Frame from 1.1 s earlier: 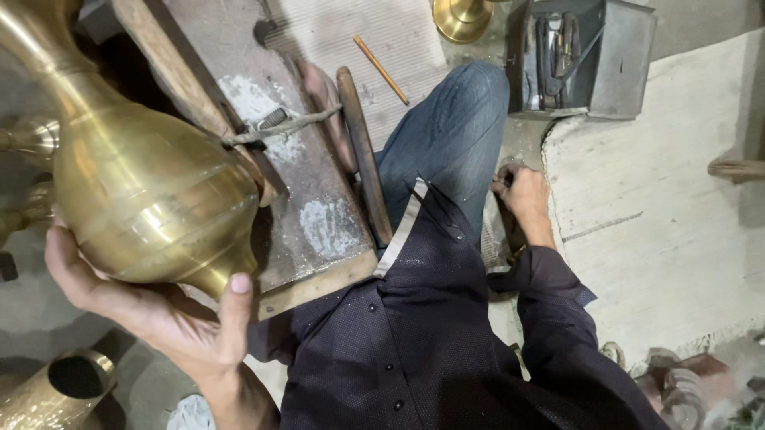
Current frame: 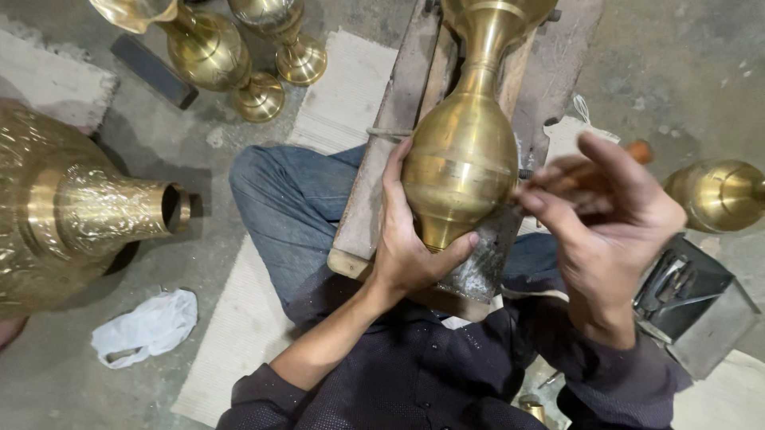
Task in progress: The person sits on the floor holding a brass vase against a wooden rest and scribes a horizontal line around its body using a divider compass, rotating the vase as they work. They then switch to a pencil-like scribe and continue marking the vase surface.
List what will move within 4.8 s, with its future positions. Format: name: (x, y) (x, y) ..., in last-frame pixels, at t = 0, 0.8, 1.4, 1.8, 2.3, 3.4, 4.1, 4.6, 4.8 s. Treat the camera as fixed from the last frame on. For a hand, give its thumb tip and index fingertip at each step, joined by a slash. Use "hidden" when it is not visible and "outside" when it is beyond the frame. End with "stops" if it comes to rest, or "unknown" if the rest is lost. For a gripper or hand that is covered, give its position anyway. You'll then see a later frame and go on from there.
plain brass vase: (464, 149) (464, 150) (464, 150) (463, 150) (461, 153) (455, 162) (452, 165) (452, 161) (449, 156)
wooden-handled metal scribe: (580, 176) (549, 164) (549, 172) (549, 174) (548, 179) (550, 205) (550, 223) (546, 228) (586, 201)
left hand: (475, 237)/(398, 140) (488, 261)/(402, 141) (478, 247)/(400, 142) (479, 252)/(397, 143) (476, 251)/(396, 151) (458, 251)/(386, 156) (457, 251)/(384, 160) (454, 246)/(386, 159) (456, 241)/(380, 154)
right hand: (532, 191)/(576, 141) (509, 174)/(535, 125) (496, 177)/(502, 168) (496, 181)/(501, 173) (488, 186)/(495, 184) (498, 203)/(494, 224) (494, 219)/(490, 244) (497, 224)/(494, 242) (542, 189)/(546, 201)

